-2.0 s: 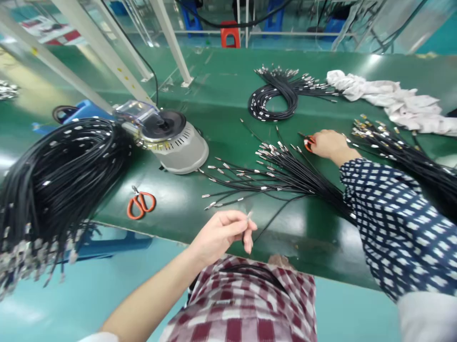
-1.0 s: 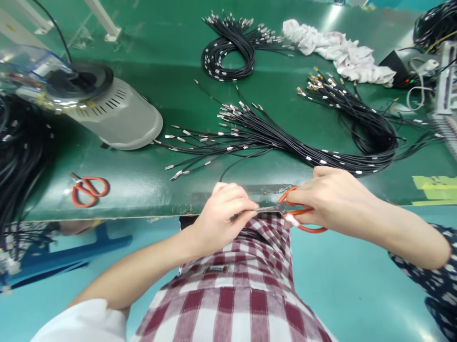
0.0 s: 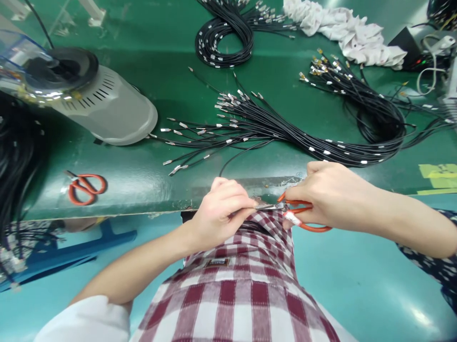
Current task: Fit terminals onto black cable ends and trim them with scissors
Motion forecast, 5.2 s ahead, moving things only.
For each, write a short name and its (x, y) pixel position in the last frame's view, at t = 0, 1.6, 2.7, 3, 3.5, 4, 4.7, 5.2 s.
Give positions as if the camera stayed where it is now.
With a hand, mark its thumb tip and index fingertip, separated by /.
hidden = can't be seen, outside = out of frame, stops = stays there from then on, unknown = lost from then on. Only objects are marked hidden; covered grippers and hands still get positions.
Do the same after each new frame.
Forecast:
orange-handled scissors: (292, 209) (283, 86) stops
black cable with metal terminal: (230, 161) (224, 178) (197, 183) (189, 184) (188, 183) (210, 194) (225, 176) (226, 176)
small piece of yellow tape: hidden hidden hidden hidden (49, 86) (192, 174) (200, 184) (200, 186)
left hand: (254, 204)/(257, 210) (184, 170)/(194, 173) (170, 168)/(184, 171) (169, 168)/(186, 170) (173, 170)/(188, 172) (186, 184)/(196, 175) (200, 187)/(206, 176) (200, 187)/(205, 175)
right hand: (288, 203)/(308, 208) (247, 208)/(247, 209) (42, 84)/(77, 96) (29, 65)/(69, 80) (24, 83)/(58, 76) (188, 173)/(200, 178) (201, 184)/(209, 191) (202, 185)/(210, 193)

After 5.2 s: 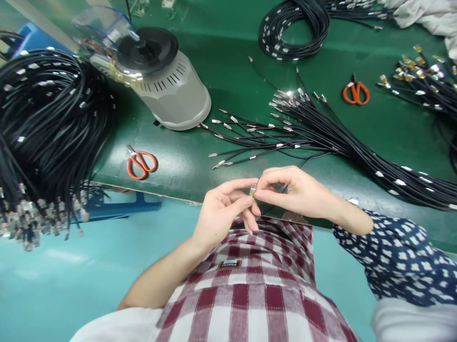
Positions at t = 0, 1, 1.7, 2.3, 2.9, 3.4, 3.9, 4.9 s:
black cable with metal terminal: (284, 190) (300, 168) (297, 171) (296, 174) (297, 175) (259, 201) hidden hidden
black cable with metal terminal: hidden hidden hidden hidden hidden (239, 165) (258, 179) (265, 189)
small piece of yellow tape: (253, 194) (246, 189) (241, 192) (242, 194) (242, 193) hidden hidden hidden
left hand: (255, 196)/(258, 182) (243, 190)/(246, 180) (247, 197)/(241, 203) (251, 200)/(243, 200) (249, 200)/(251, 205) (226, 221)/(233, 221) (240, 181)/(242, 183) (235, 192)/(243, 180)
right hand: (257, 194)/(261, 203) (250, 190)/(251, 191) (244, 192)/(245, 196) (243, 194)/(247, 197) (242, 189)/(244, 193) (252, 160)/(255, 162) (265, 179)/(266, 178) (242, 190)/(242, 194)

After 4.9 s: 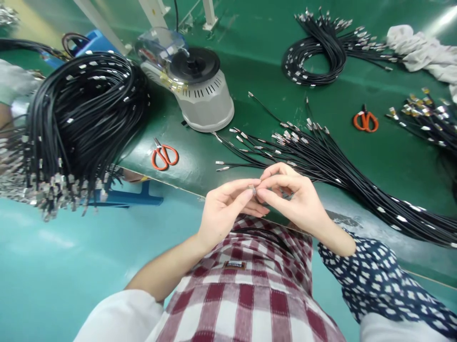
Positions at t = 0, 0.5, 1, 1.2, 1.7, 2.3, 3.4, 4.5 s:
black cable with metal terminal: (280, 193) (270, 199) (267, 204) (267, 200) (265, 202) (265, 207) (266, 211) (267, 215)
small piece of yellow tape: hidden hidden (265, 188) (264, 189) (263, 192) (261, 196) (258, 195) (256, 195)
left hand: (254, 191)/(260, 183) (256, 189)/(261, 181) (252, 184)/(256, 183) (261, 192)/(258, 184) (260, 188)/(252, 190) (259, 197)/(251, 183) (264, 202)/(263, 184) (261, 200)/(256, 203)
right hand: (259, 191)/(258, 195) (260, 184)/(261, 191) (278, 180)/(275, 176) (276, 182)/(273, 175) (272, 177)/(266, 175) (261, 194)/(264, 197) (258, 195)/(264, 202) (257, 195)/(258, 199)

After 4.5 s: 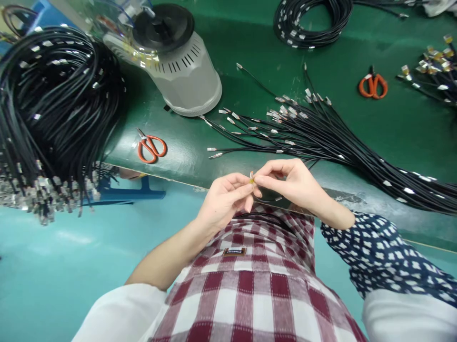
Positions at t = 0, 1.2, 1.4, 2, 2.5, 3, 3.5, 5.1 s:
black cable with metal terminal: (266, 199) (268, 201) (268, 201) (267, 200) (268, 202) (258, 189) (274, 180) hidden
long bundle of black cables with silver terminals: (361, 160) (361, 160) (361, 160) (361, 160) (361, 160) (361, 160) (369, 153) (341, 150)
left hand: (257, 185)/(253, 188) (259, 189)/(254, 193) (258, 190)/(255, 192) (256, 188)/(255, 194) (255, 191)/(255, 190) (242, 195)/(240, 206) (213, 156)/(214, 145) (270, 155)/(271, 156)
right hand: (253, 180)/(255, 184) (249, 185)/(253, 187) (248, 184)/(252, 190) (245, 187)/(250, 190) (244, 180)/(247, 184) (229, 151)/(233, 152) (304, 140)/(301, 139) (270, 166)/(266, 168)

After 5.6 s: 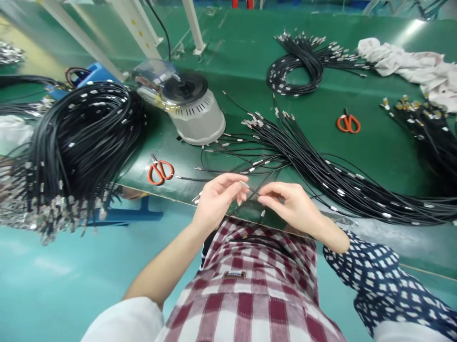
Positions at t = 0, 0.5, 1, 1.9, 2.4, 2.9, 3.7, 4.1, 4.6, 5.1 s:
black cable with metal terminal: (256, 193) (255, 202) (252, 195) (253, 187) (266, 193) (270, 199) (267, 210) stops
small piece of yellow tape: hidden hidden (176, 109) (214, 146) (268, 192) (267, 193) (266, 200) (265, 201) (265, 200) (264, 196)
left hand: (245, 183)/(247, 181) (234, 180)/(235, 186) (240, 189)/(242, 189) (243, 187)/(243, 190) (268, 196)/(261, 198) (266, 194)/(261, 190) (273, 207)/(263, 191) (273, 209)/(265, 193) (264, 199)/(264, 195) (270, 206)/(261, 205)
right hand: (259, 198)/(260, 202) (232, 135)/(232, 142) (176, 102)/(179, 114) (219, 115)/(218, 149) (267, 181)/(273, 205) (270, 193)/(272, 200) (267, 202)/(270, 205) (266, 202)/(270, 206) (266, 201)/(270, 208) (278, 190)/(266, 192)

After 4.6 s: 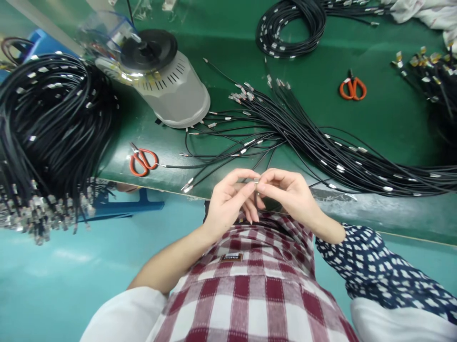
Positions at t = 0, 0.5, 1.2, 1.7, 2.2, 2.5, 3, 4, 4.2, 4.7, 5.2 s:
orange-handled scissors: (352, 87) (352, 87) (352, 87) (352, 87) (352, 87) (352, 87) (352, 87) (352, 87) (352, 87) (352, 87) (374, 101)
black cable with metal terminal: (258, 195) (260, 191) (260, 195) (257, 195) (255, 196) (244, 200) (275, 201) hidden hidden hidden hidden
black cable with metal terminal: hidden hidden hidden hidden hidden (260, 152) (262, 154) (242, 181) (238, 187) (253, 159) (324, 191)
small piece of yellow tape: (256, 183) (255, 178) (255, 182) (253, 185) (250, 184) (231, 190) hidden hidden hidden hidden hidden
left hand: (256, 182)/(256, 178) (263, 189)/(253, 189) (257, 189)/(256, 188) (260, 192)/(252, 195) (255, 191)/(254, 196) (242, 194)/(243, 194) (238, 183)/(235, 171) (243, 177)/(245, 178) (236, 177)/(241, 182) (242, 179)/(239, 185) (301, 199)/(292, 200)
right hand: (256, 185)/(262, 191) (270, 171)/(258, 175) (257, 182)/(260, 185) (255, 187)/(257, 190) (252, 182)/(252, 186) (262, 154)/(260, 155) (262, 159)/(263, 162) (239, 163)/(238, 164) (226, 173)/(234, 175) (316, 82)/(309, 83) (361, 114)/(353, 113)

